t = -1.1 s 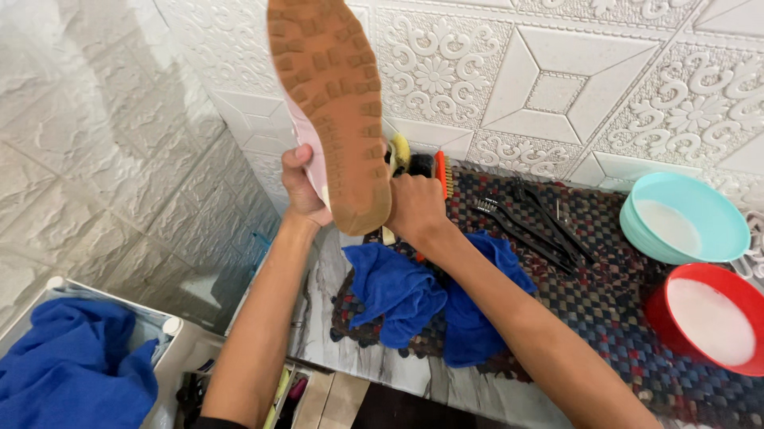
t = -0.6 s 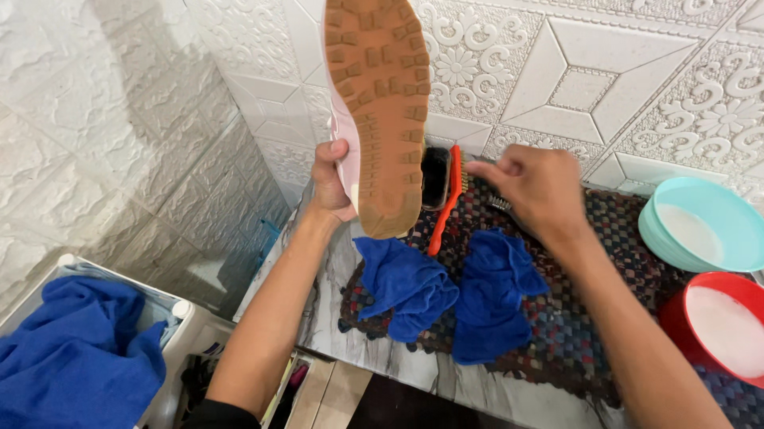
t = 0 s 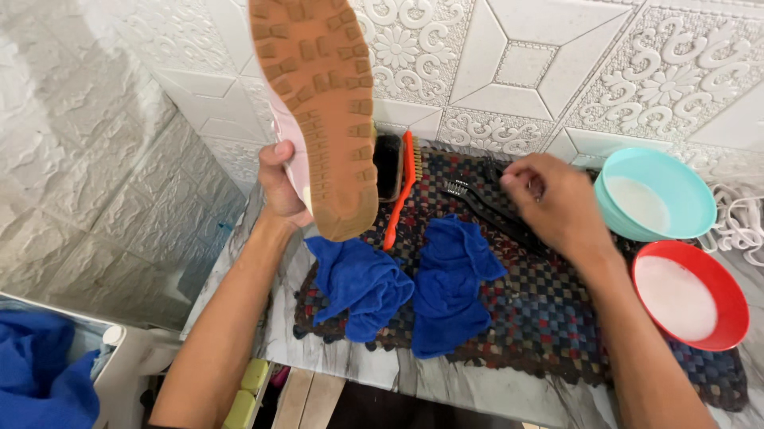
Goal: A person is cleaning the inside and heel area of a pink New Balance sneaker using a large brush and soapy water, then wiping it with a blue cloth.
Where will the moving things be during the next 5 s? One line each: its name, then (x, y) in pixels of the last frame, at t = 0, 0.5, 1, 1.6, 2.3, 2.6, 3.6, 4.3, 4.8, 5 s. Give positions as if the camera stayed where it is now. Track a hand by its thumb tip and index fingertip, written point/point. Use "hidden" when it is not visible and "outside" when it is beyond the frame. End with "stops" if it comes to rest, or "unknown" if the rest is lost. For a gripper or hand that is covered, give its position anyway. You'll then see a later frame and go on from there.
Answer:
pink sneaker with brown sole: (320, 113) (287, 92) (284, 94) (285, 94) (294, 91) (295, 92) (384, 131) (420, 149) (372, 134) (358, 132)
wooden brush with black bristles: (387, 167) (387, 167) (387, 167) (387, 167) (375, 162) (417, 120) (412, 287) (453, 173) (486, 173) (451, 209)
left hand: (289, 150)/(333, 112) (269, 137)/(307, 100) (263, 134)/(299, 98) (256, 128)/(293, 90) (266, 141)/(307, 100) (284, 150)/(317, 106) (362, 182)/(392, 151) (389, 197)/(420, 179) (370, 190)/(382, 150) (371, 194)/(378, 152)
right hand: (507, 186)/(509, 179) (377, 189)/(411, 182) (403, 159)/(388, 150) (389, 185)/(403, 187) (384, 178)/(374, 161) (401, 153)/(424, 123) (416, 269)/(412, 279) (438, 206)/(492, 206) (503, 184)/(483, 180) (385, 263)/(432, 183)

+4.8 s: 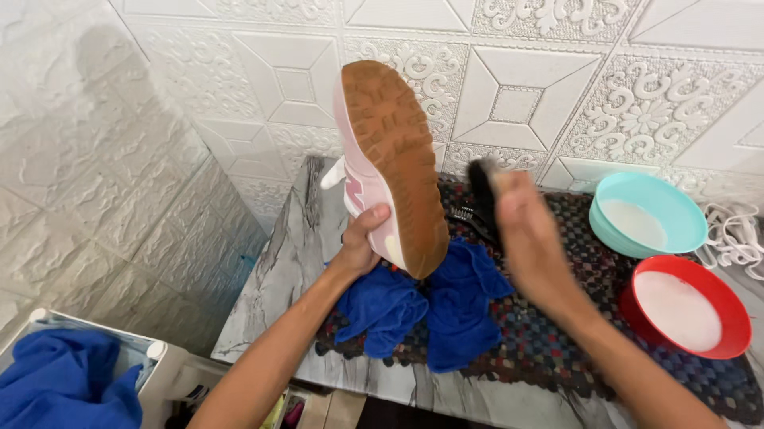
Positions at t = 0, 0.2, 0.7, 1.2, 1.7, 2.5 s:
pink sneaker with brown sole: (388, 169) (377, 168) (440, 161) (414, 178) (431, 188) (413, 178)
wooden brush with black bristles: (487, 197) (459, 227) (516, 233) (500, 224) (442, 247) (460, 217)
left hand: (387, 217)/(397, 183) (389, 220)/(394, 184) (410, 208)/(377, 155) (398, 195)/(402, 182) (418, 204)/(419, 191) (420, 195)/(404, 175)
right hand: (502, 205)/(486, 204) (405, 276)/(442, 208) (485, 236)/(526, 181) (469, 260)/(513, 178) (466, 227)/(442, 227) (447, 231)/(454, 202)

